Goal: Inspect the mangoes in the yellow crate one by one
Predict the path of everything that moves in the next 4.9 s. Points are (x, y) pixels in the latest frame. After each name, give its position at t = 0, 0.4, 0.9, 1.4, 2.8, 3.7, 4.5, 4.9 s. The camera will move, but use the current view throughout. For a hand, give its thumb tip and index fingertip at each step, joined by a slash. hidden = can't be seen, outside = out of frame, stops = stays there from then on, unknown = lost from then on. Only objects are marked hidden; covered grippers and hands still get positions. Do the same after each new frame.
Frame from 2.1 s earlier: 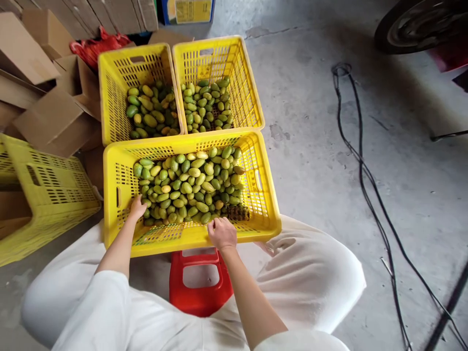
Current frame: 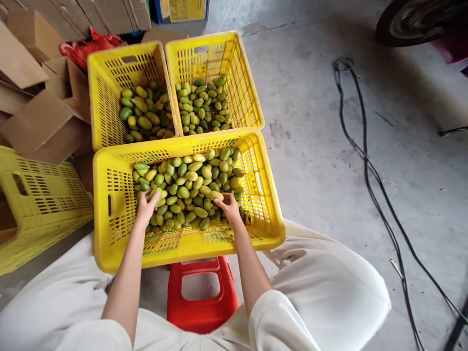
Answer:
large green mango: hidden (166, 211) (157, 213) (160, 204) (169, 221) (153, 208) (159, 216) (151, 223)
small yellow mango: (216, 196) (220, 202) (223, 195) (224, 196) (234, 193) (228, 191) (225, 186) (236, 189)
right hand: (211, 198)/(219, 196) (221, 202)/(221, 189) (226, 187)/(220, 187) (224, 187)/(222, 181) (231, 174)/(229, 183) (228, 182)/(228, 182) (228, 182)/(227, 179) (236, 170)/(229, 183)

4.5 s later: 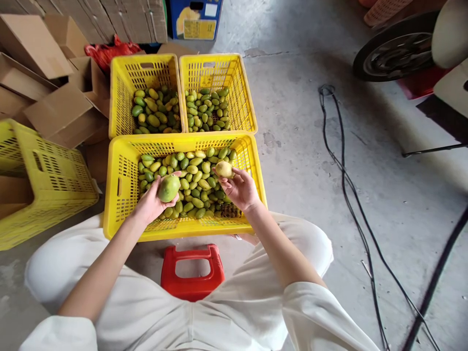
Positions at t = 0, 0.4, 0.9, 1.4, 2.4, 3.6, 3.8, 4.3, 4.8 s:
large green mango: (169, 188) (163, 192) (167, 189) (168, 185) (164, 186) (162, 186) (166, 182) (155, 185) (171, 188)
small yellow mango: (224, 170) (232, 173) (230, 176) (223, 171) (231, 169) (221, 179) (219, 175) (227, 179) (219, 174)
left hand: (164, 172)/(177, 173) (156, 175)/(168, 180) (160, 176)/(168, 178) (162, 175)/(169, 176) (161, 172)/(171, 175) (159, 173)/(164, 176) (162, 171)/(168, 170) (150, 164)/(159, 176) (165, 178)/(176, 174)
right hand: (227, 165)/(225, 165) (233, 157)/(227, 168) (229, 164)/(226, 168) (227, 166)/(221, 167) (235, 159)/(229, 161) (223, 174)/(216, 164) (222, 167)/(218, 166) (229, 166)/(224, 170) (221, 171)/(219, 164)

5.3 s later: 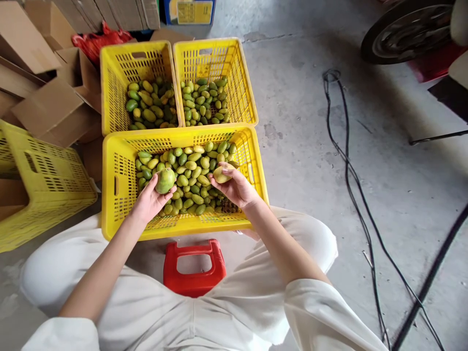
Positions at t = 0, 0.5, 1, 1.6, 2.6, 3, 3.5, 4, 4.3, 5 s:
large green mango: (165, 180) (159, 185) (155, 189) (161, 178) (165, 182) (171, 183) (174, 181) (170, 183) (162, 182) (160, 180)
small yellow mango: (222, 175) (229, 168) (226, 169) (223, 169) (227, 168) (225, 169) (224, 168) (225, 171) (225, 170) (217, 176)
left hand: (161, 170)/(168, 172) (150, 166)/(162, 181) (155, 165)/(159, 179) (159, 166)/(165, 173) (162, 176)/(164, 173) (171, 196)/(171, 168) (172, 191)/(172, 173) (168, 185)/(171, 173) (149, 172)/(161, 172) (153, 172)/(161, 171)
right hand: (219, 168)/(221, 165) (232, 151)/(220, 163) (229, 154)/(218, 161) (228, 158)/(221, 161) (231, 153)/(221, 161) (229, 154)/(218, 159) (227, 154)/(217, 160) (228, 157)/(220, 161) (225, 162)/(224, 164) (218, 170)/(218, 168)

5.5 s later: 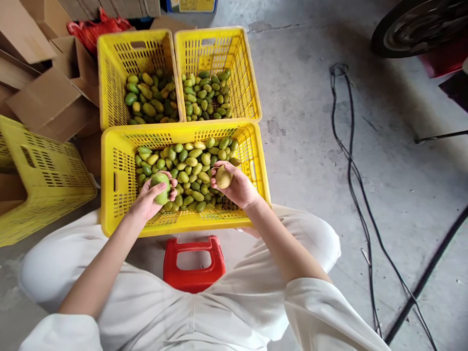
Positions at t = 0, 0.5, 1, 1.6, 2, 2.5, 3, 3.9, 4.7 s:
large green mango: (160, 187) (167, 185) (163, 181) (163, 186) (169, 185) (156, 180) (163, 177) (160, 177) (156, 180)
small yellow mango: (223, 177) (223, 176) (216, 176) (225, 174) (212, 175) (226, 178) (217, 173) (225, 171) (219, 171)
left hand: (167, 183)/(169, 178) (170, 182)/(171, 168) (167, 178)/(168, 168) (170, 185)/(167, 173) (164, 180)/(168, 172) (161, 168)/(160, 171) (155, 169)/(165, 161) (152, 166)/(159, 166) (147, 161)/(161, 171)
right hand: (222, 166)/(216, 165) (217, 172)/(215, 166) (218, 177)/(210, 163) (215, 174)/(215, 167) (216, 173)/(207, 162) (219, 175)/(217, 166) (220, 170)/(212, 161) (228, 154)/(217, 162) (222, 159)/(216, 161)

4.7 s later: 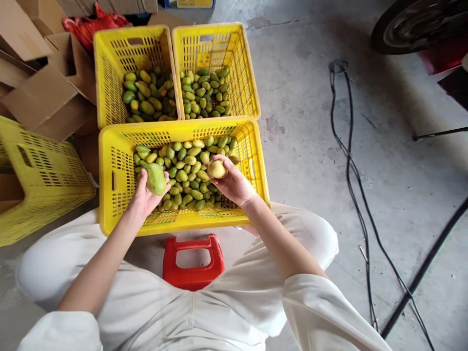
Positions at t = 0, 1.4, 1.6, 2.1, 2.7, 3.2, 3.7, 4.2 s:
large green mango: (154, 178) (155, 178) (160, 174) (155, 175) (163, 179) (146, 178) (153, 184) (164, 180)
left hand: (145, 159)/(159, 169) (149, 163)/(159, 168) (152, 161)/(161, 167) (142, 159)/(155, 169) (157, 165)/(164, 170) (138, 158)/(151, 170) (151, 161)/(157, 172) (159, 171)/(167, 163)
right hand: (220, 157)/(214, 159) (216, 167)/(212, 161) (226, 152)/(214, 164) (227, 149)/(219, 161) (216, 158)/(210, 163) (212, 159)/(211, 164) (211, 160)/(209, 165) (211, 163)/(205, 164)

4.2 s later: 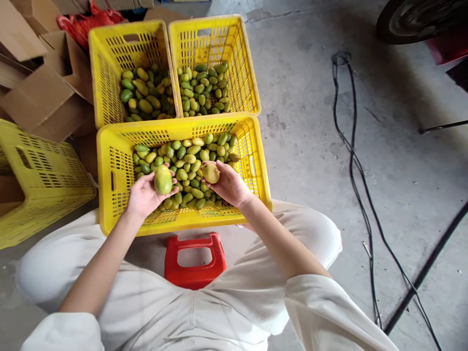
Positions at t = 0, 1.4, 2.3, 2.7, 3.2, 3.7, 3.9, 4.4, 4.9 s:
large green mango: (162, 179) (153, 179) (154, 178) (157, 176) (158, 178) (156, 176) (165, 178) (160, 173) (159, 175)
small yellow mango: (211, 173) (217, 174) (209, 171) (222, 177) (217, 184) (211, 178) (216, 176) (212, 172) (212, 173)
left hand: (157, 171)/(166, 162) (148, 162)/(152, 167) (155, 173)/(157, 165) (150, 165)/(160, 157) (162, 179)/(159, 162) (148, 164)/(162, 160) (162, 170)/(167, 164) (153, 165)/(156, 161) (153, 163)/(164, 159)
right hand: (210, 162)/(204, 163) (213, 160)/(210, 163) (209, 159)/(209, 164) (215, 156)/(216, 166) (206, 169)/(210, 173) (205, 172)/(207, 170) (210, 160)/(210, 174) (210, 160)/(213, 164) (214, 165)/(207, 157)

